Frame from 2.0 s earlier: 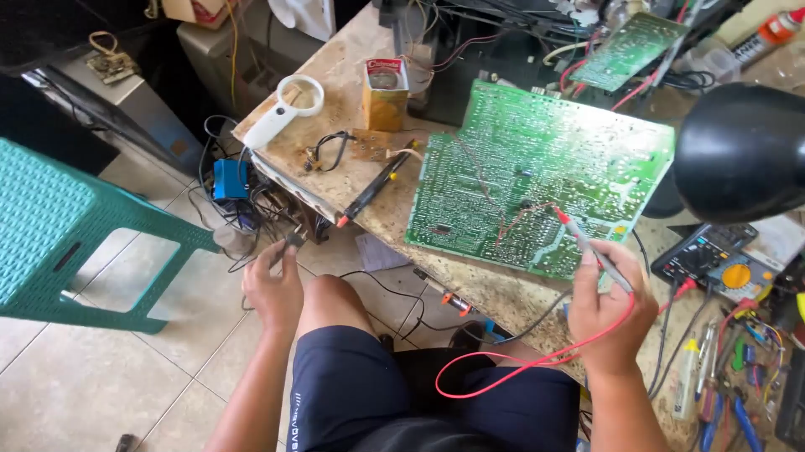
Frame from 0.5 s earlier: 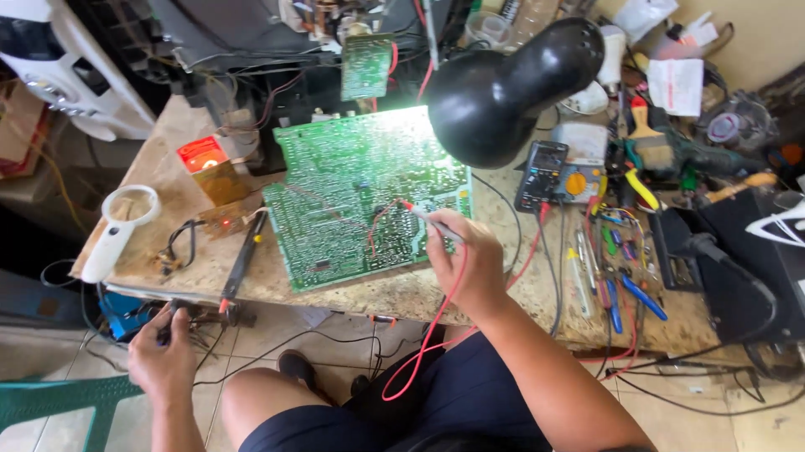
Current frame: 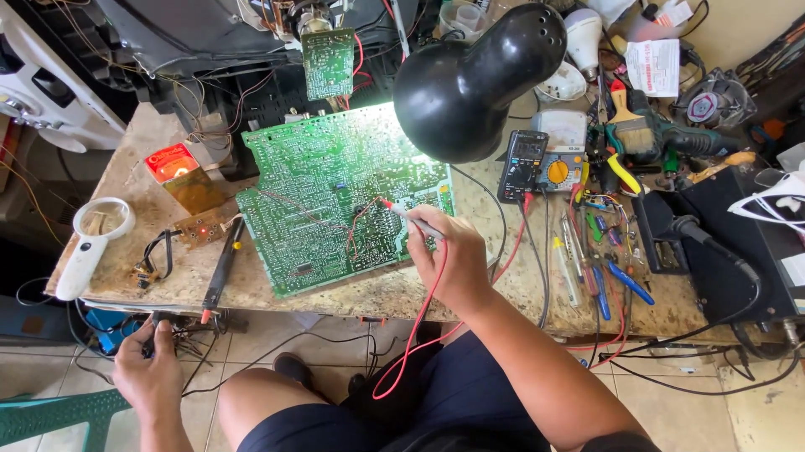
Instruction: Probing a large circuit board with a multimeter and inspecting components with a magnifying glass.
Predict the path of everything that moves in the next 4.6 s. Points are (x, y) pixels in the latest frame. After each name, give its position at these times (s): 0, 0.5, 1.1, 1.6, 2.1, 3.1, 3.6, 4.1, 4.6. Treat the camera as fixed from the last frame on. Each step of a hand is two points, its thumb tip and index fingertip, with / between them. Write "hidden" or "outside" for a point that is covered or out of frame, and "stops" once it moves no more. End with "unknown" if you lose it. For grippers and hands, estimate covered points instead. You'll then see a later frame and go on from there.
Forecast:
red multimeter probe with grey grip: (414, 220) (415, 220) (534, 255) (530, 248) stops
black power plug with cord: (151, 339) (206, 381) (308, 397) (324, 379) stops
clear utility knife with yellow tip: (565, 269) (565, 269) (565, 269) (551, 279) (423, 309) (539, 265) (554, 251) (554, 263) (554, 263)
screwdriver with translucent red handle: (587, 271) (587, 271) (587, 271) (587, 271) (587, 271) (586, 271) (614, 281) (567, 322) (390, 303)
left hand: (162, 324)/(157, 328) (217, 382)/(205, 379) (322, 395)/(310, 384) (426, 363)/(418, 346) (414, 339)/(408, 333) (540, 295)/(529, 308) (584, 292)/(576, 289) (554, 326)/(567, 304) (381, 313)/(357, 311)
right hand: (410, 227)/(407, 218) (412, 226)/(408, 218) (551, 272)/(536, 247) (545, 291)/(548, 286) (480, 294)/(484, 283) (596, 287)/(609, 284) (617, 289)/(632, 287) (569, 323)/(575, 317) (477, 290)/(482, 262)

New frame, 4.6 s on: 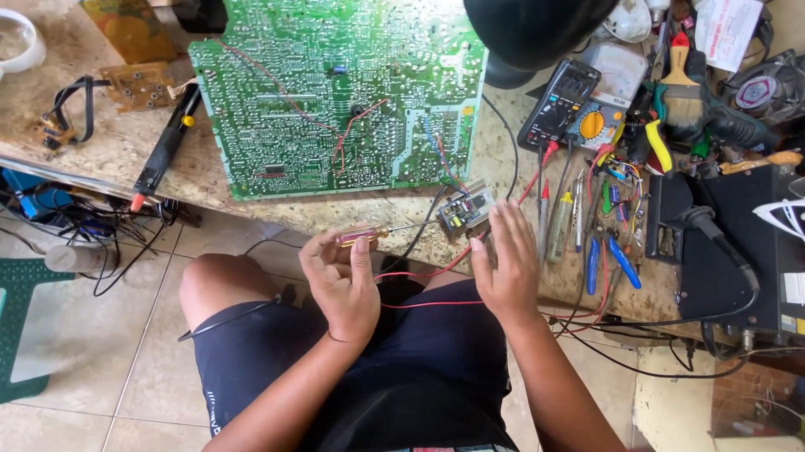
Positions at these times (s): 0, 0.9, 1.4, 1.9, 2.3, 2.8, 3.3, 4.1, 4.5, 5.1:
black power plug with cord: (283, 296) (283, 296) (283, 296) (283, 296) (283, 296) (283, 296) (283, 296) (283, 296) (276, 296) (265, 296)
screwdriver with translucent red handle: (372, 234) (374, 234) (375, 233) (376, 234) (379, 235) (380, 238) (381, 238) (472, 300) (605, 236) hidden
left hand: (359, 242)/(331, 235) (366, 238)/(341, 235) (369, 238)/(345, 236) (371, 239)/(345, 236) (369, 243)/(344, 241) (371, 248)/(345, 248) (369, 249)/(345, 249) (454, 326)/(430, 324) (323, 302)/(297, 275) (272, 301)/(257, 299)
right hand: (474, 239)/(487, 209) (473, 226)/(473, 198) (470, 227)/(474, 198) (470, 226)/(474, 199) (471, 226)/(474, 198) (470, 227)/(473, 198) (469, 227)/(473, 197) (475, 293)/(450, 288) (581, 235)/(603, 230) (545, 230)/(542, 220)

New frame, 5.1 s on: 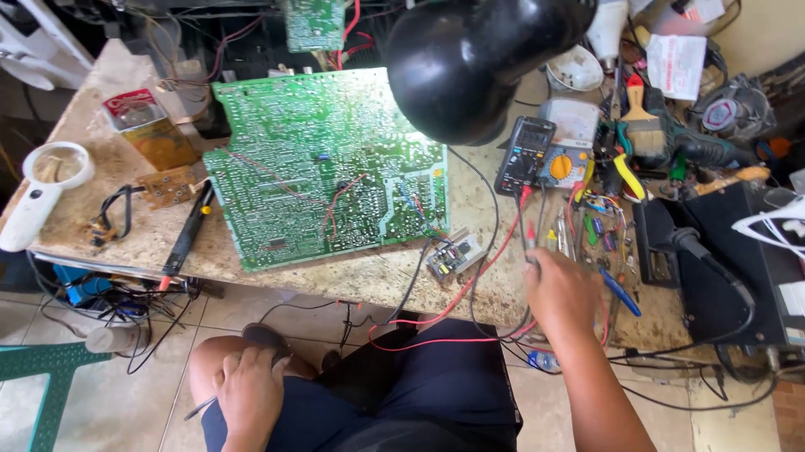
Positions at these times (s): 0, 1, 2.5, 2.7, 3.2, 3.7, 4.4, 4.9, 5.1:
red multimeter probe with grey grip: (532, 249) (412, 212) (392, 203) (389, 205) stops
black power plug with cord: (279, 357) (238, 342) (174, 337) (114, 322) (109, 300) (108, 301) (106, 304) (100, 308) (98, 308)
left hand: (285, 361)/(272, 360) (251, 344)/(240, 347) (188, 337)/(177, 338) (129, 317)/(122, 317) (130, 290)/(117, 292) (131, 293)/(111, 291) (126, 288)/(115, 286) (125, 293)/(118, 294) (123, 292)/(116, 294)
right hand: (530, 266)/(527, 256) (408, 218)/(404, 209) (391, 201)/(394, 197) (397, 201)/(396, 199) (385, 200)/(389, 197) (382, 205)/(381, 199) (381, 204)/(380, 204) (386, 201)/(384, 203) (388, 202)/(388, 201)

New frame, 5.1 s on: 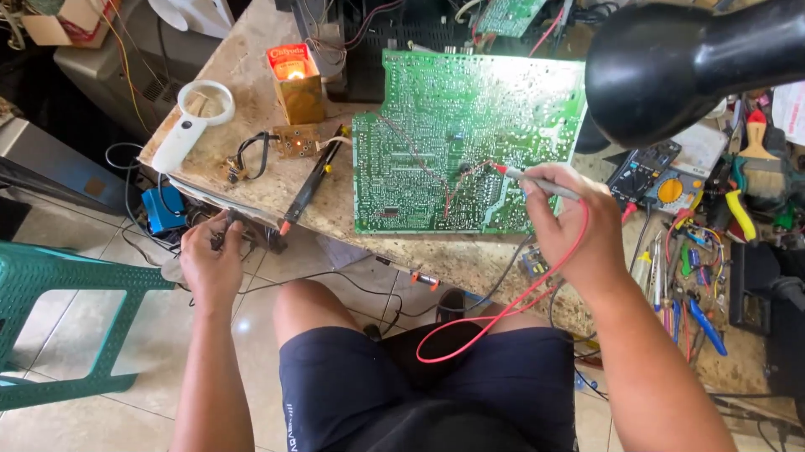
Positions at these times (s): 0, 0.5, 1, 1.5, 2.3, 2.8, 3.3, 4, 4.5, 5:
red multimeter probe with grey grip: (540, 183) (541, 184) (538, 178) (539, 185) (540, 189) (492, 298) (482, 283) (479, 277) (471, 277) (470, 280)
black power plug with cord: (221, 234) (292, 295) (339, 319) (349, 318) (345, 318) (344, 318) (338, 316) (338, 313) (353, 315) (353, 312)
left hand: (237, 225)/(229, 225) (310, 297)/(295, 296) (343, 316)/(331, 315) (352, 315)/(339, 312) (348, 311)/(336, 312) (343, 312)/(333, 313) (334, 310)/(323, 312) (344, 307)/(332, 310) (359, 313)/(342, 310) (357, 309)/(342, 310)
right hand: (528, 184)/(525, 184) (530, 190)/(528, 184) (530, 183)/(520, 181) (533, 188)/(522, 183) (528, 191)/(526, 188) (482, 294)/(483, 278) (464, 266)/(469, 259) (460, 259)/(465, 254) (454, 259)/(458, 253) (455, 260)/(457, 255)

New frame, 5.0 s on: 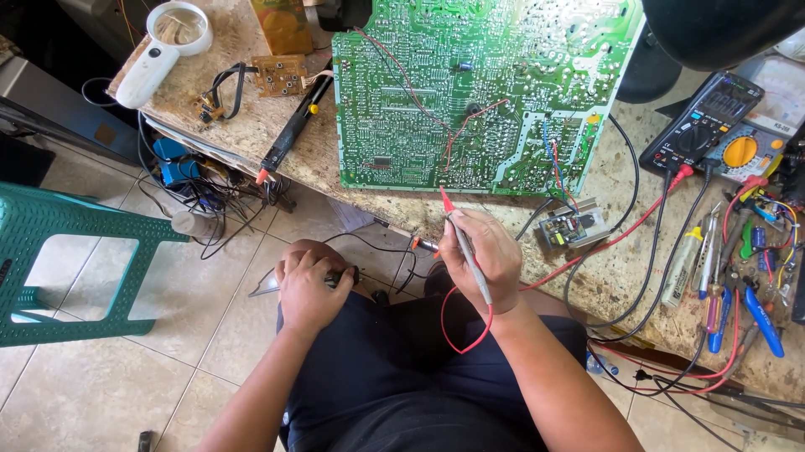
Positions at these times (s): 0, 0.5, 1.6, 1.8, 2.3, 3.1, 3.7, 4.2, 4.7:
white magnifying glass: (163, 51) (163, 51) (409, 222) (407, 222) (408, 221) (410, 223) (409, 222) (410, 222) (140, 122)
left hand: (351, 273)/(336, 273) (165, 104)/(129, 88) (389, 234)/(388, 208) (390, 233)/(387, 207) (394, 234)/(390, 208) (395, 236)/(390, 208) (395, 236)/(390, 208) (396, 234)/(390, 207) (165, 143)/(111, 115)

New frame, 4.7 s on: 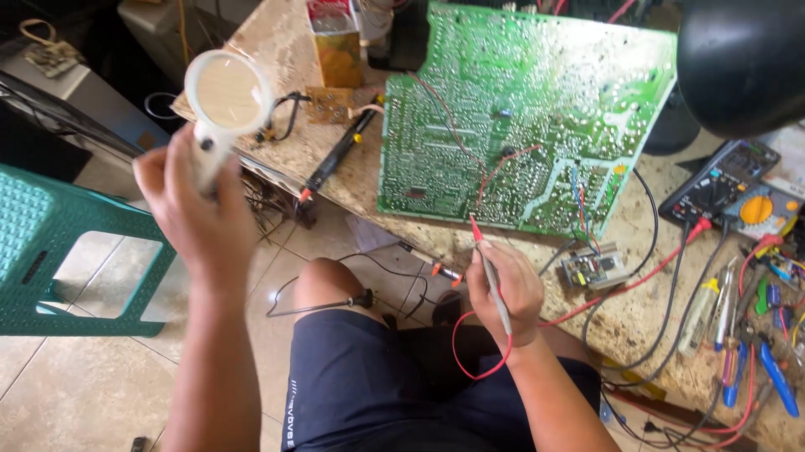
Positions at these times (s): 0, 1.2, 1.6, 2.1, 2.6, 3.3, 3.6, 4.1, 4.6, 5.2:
black power plug with cord: (362, 300) (362, 300) (362, 300) (361, 301) (370, 296) (390, 307) (390, 307) hidden hidden hidden
white magnifying glass: (215, 136) (218, 85) (236, 89) (236, 89) (236, 89) (219, 85) (302, 160) (481, 242) (492, 241) (494, 241)
left hand: (230, 155)/(190, 127) (229, 101)/(197, 74) (320, 244)/(311, 248) (365, 299)/(348, 294) (373, 295)/(357, 286) (224, 96)/(193, 86) (283, 167)/(272, 138) (438, 241)/(459, 215) (453, 240)/(469, 218) (463, 243)/(468, 216)
right hand: (475, 256)/(482, 248) (479, 254)/(483, 246) (479, 255)/(486, 249) (481, 255)/(483, 248) (480, 255)/(483, 250) (480, 255)/(486, 246) (479, 254)/(485, 247) (480, 256)/(489, 264) (478, 255)/(486, 256) (478, 256)/(485, 253)

